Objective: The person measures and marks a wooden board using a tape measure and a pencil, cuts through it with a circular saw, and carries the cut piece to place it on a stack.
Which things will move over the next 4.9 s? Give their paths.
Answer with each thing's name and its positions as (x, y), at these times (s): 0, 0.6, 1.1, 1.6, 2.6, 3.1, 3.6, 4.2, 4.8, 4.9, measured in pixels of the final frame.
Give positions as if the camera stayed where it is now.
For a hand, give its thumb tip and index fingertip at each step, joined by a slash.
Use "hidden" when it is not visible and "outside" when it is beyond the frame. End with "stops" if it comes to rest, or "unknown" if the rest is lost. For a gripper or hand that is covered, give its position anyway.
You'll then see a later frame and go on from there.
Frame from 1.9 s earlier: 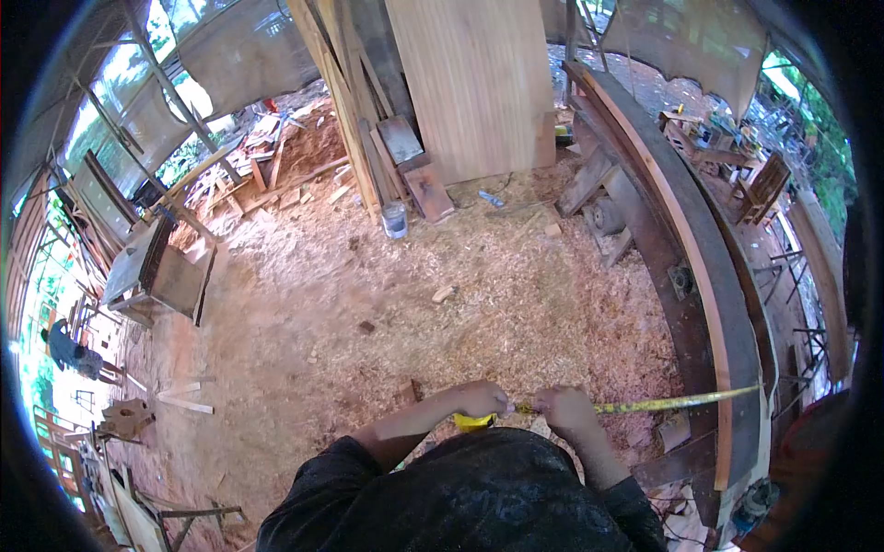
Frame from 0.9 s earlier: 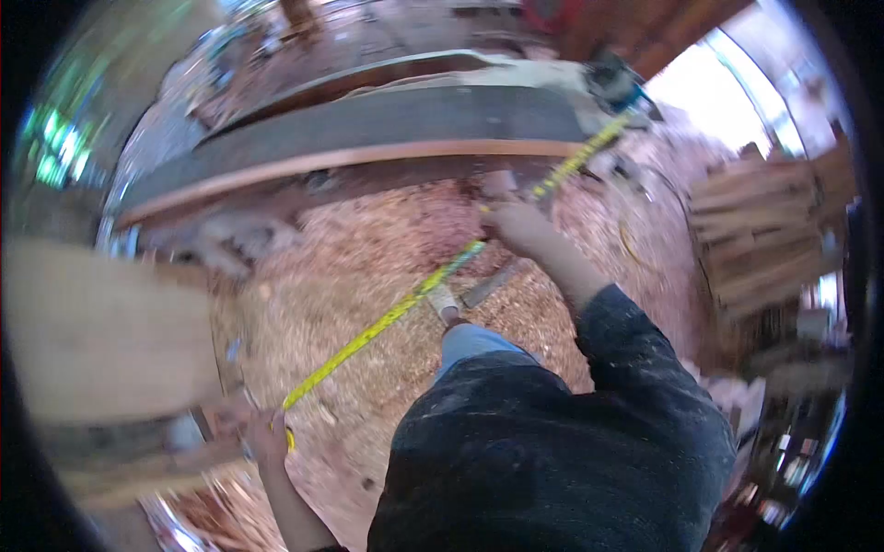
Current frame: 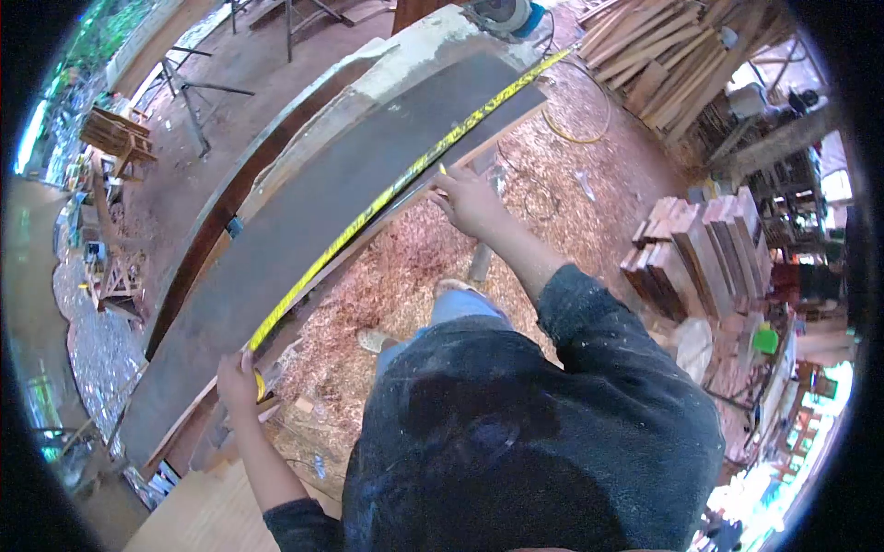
yellow tape measure: (257, 385) (259, 328) (295, 282) (282, 252) (278, 222) (260, 218) (326, 285) (265, 381) (220, 425) (226, 426)
yellow pencil: (443, 171) (334, 227) (341, 175) (423, 88) (458, 65) (471, 69) (461, 83) (192, 249) (177, 400) (168, 408)
left hand: (249, 355)/(244, 358) (263, 291)/(262, 296) (295, 250)/(291, 260) (275, 241)/(269, 254) (267, 225)/(258, 237) (274, 199)/(262, 209) (315, 240)/(312, 243) (243, 356)/(252, 354) (193, 408)/(204, 404) (203, 405)/(212, 403)
right hand: (438, 199)/(438, 185) (335, 264)/(328, 245) (354, 198)/(348, 193) (429, 107)/(428, 109) (458, 82)/(458, 83) (474, 92)/(464, 80) (462, 108)/(458, 102) (214, 277)/(195, 271) (195, 425)/(189, 410) (183, 428)/(174, 418)

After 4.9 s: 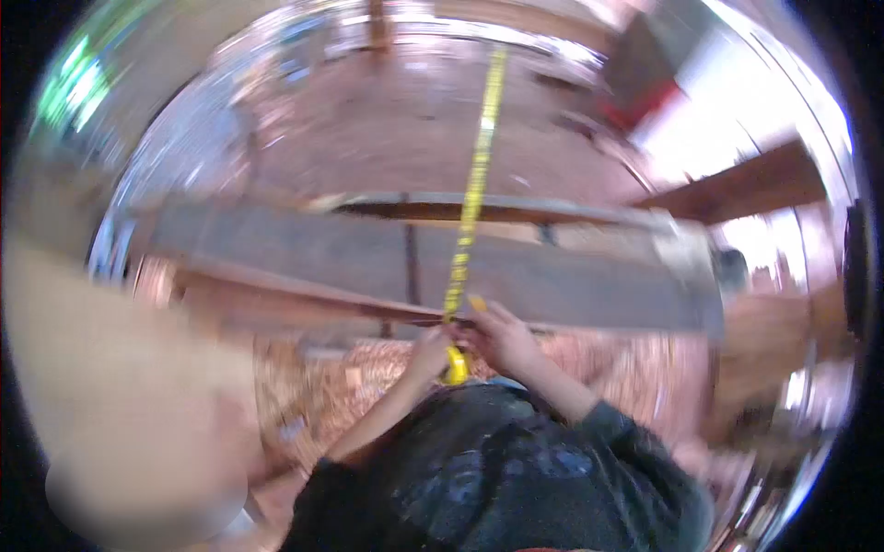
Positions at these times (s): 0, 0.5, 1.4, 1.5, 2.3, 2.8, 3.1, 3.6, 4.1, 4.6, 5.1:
yellow tape measure: (454, 366) (528, 355) (642, 316) (643, 318) (640, 319) (635, 323) (647, 325) (646, 325) (640, 325) (623, 327) (619, 328)
yellow pencil: (477, 304) (573, 309) (697, 304) (696, 304) (698, 302) (699, 305) (688, 304) (692, 303) (693, 303) (699, 304) (669, 314)
left hand: (454, 327)/(462, 335) (546, 334)/(536, 343) (601, 302)/(588, 301) (607, 304)/(594, 302) (587, 302)/(577, 302) (570, 311)/(557, 314) (618, 311)/(606, 315) (621, 310)/(607, 313) stops
right hand: (465, 334)/(466, 317) (572, 331)/(571, 322) (696, 318)/(694, 313) (693, 319)/(692, 314) (695, 316)/(694, 316) (696, 319)/(695, 317) (686, 319)/(686, 316) (688, 316)/(690, 316) (688, 315)/(690, 315) (688, 312)/(692, 306) (662, 309)/(654, 305)

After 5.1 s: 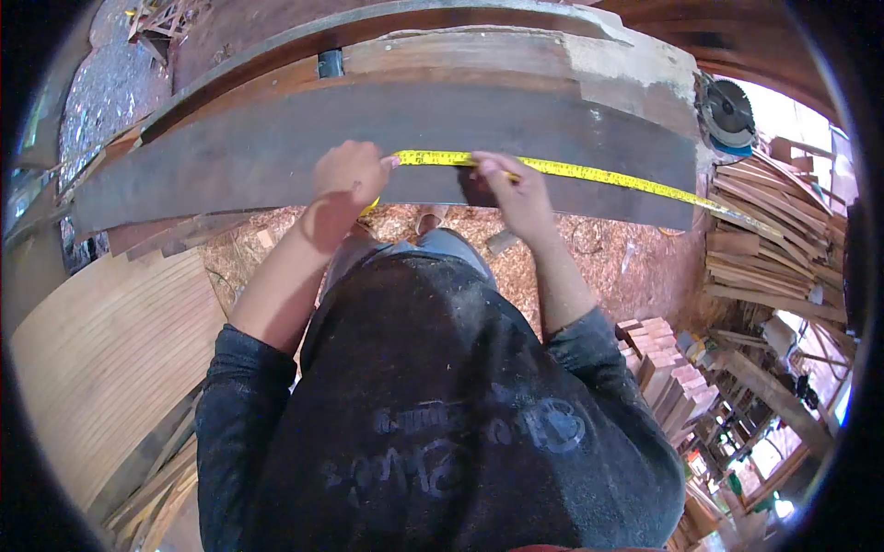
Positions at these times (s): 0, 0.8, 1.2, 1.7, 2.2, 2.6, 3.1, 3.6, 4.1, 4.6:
yellow pencil: (510, 175) (434, 177) (433, 182) (431, 170) (431, 97) (432, 114) (440, 110) (520, 132) (596, 162) (594, 155)
right hand: (483, 167)/(475, 155) (419, 179)/(422, 180) (421, 179)/(424, 184) (420, 169)/(423, 170) (423, 96)/(421, 93) (420, 110)/(423, 116) (423, 108)/(426, 116) (540, 128)/(533, 122) (576, 184)/(585, 168) (582, 169)/(580, 158)

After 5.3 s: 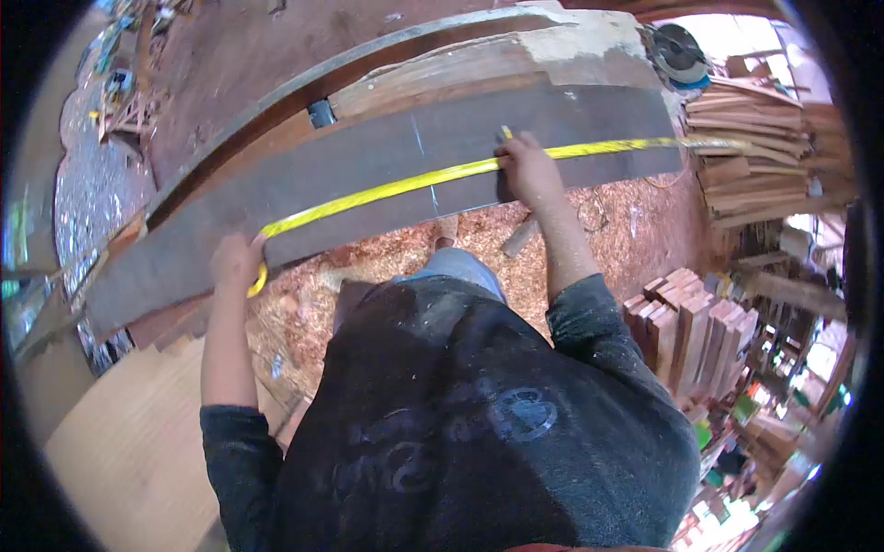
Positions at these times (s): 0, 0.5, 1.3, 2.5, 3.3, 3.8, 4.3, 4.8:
yellow tape measure: (257, 279) (158, 314) (156, 314) (162, 299) (176, 290) stops
yellow pencil: (507, 134) (314, 173) (314, 179) (345, 162) (188, 262) (188, 263) (190, 256) (175, 235)
left hand: (263, 235)/(248, 249) (168, 275)/(163, 283) (167, 274)/(163, 282) (176, 260)/(171, 269) (170, 266)/(170, 263) stops
right hand: (504, 161)/(502, 152) (318, 202)/(314, 192) (312, 206)/(310, 199) (341, 190)/(337, 179) (181, 267)/(186, 263) (181, 268)/(188, 263) (185, 265)/(192, 262) (168, 239)/(176, 243)

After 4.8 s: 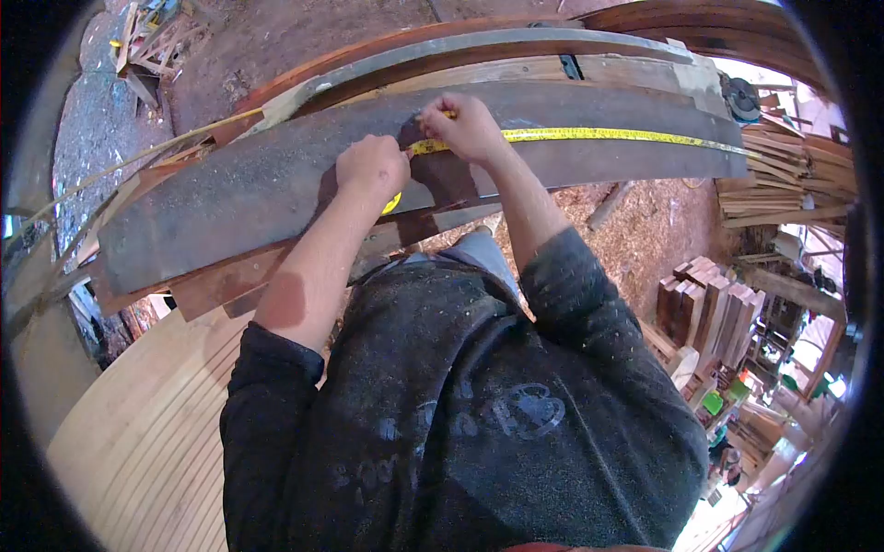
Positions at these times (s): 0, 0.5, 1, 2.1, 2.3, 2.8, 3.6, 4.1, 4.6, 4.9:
yellow tape measure: (391, 203) (391, 202) (390, 202) (387, 197) (384, 197) (279, 234) (185, 254) (168, 337) (203, 340) (211, 331)
yellow pencil: (443, 115) (432, 114) (462, 126) hidden hidden hidden hidden (393, 285) hidden hidden
left hand: (411, 155)/(388, 161) (411, 154)/(386, 160) (410, 155)/(386, 162) (408, 158)/(385, 159) (411, 159)/(385, 159) (297, 195)/(280, 198) (209, 231)/(200, 242) (198, 327)/(191, 336) (230, 329)/(229, 333) (236, 323)/(235, 328)
right hand: (427, 116)/(430, 127) (420, 113)/(427, 122) (441, 122)/(444, 134) (474, 269)/(480, 272) (513, 272)/(515, 274) (523, 292)/(525, 301) (414, 369)/(413, 378) (405, 278)/(397, 274) (393, 287)/(392, 291) (398, 283)/(394, 284)

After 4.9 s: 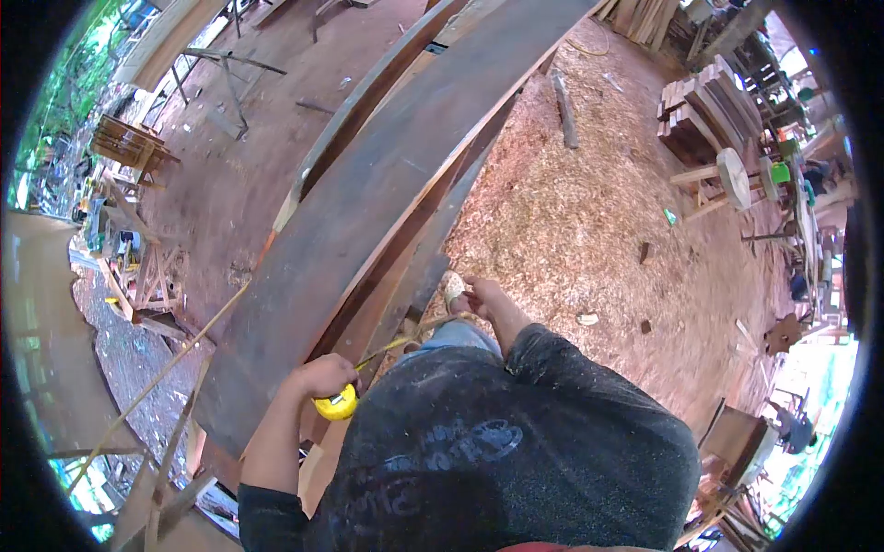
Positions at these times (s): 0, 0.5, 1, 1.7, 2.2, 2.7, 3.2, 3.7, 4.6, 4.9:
yellow tape measure: (336, 402) (332, 412) (320, 417) (257, 406) (262, 383) (239, 409) (225, 446) (234, 433) (235, 427) (240, 425)
yellow pencil: hidden hidden hidden (387, 177) (288, 275) (314, 220) (285, 274) (276, 280) (281, 269) (281, 266)
left hand: (354, 377)/(356, 387) (348, 387)/(355, 399) (338, 396)/(342, 412) (262, 374)/(272, 378) (260, 356)/(263, 360) (242, 384)/(245, 383) (226, 424)/(226, 427) (230, 407)/(229, 408) (232, 400)/(232, 401) (232, 400)/(234, 401)
right hand: (465, 275)/(465, 284) (474, 299)/(483, 309) (467, 315)/(473, 323) (388, 173)/(388, 187) (295, 301)/(298, 292) (327, 241)/(326, 238) (304, 294)/(295, 287) (289, 302)/(285, 295) (293, 291)/(287, 285) (290, 296)/(283, 281)

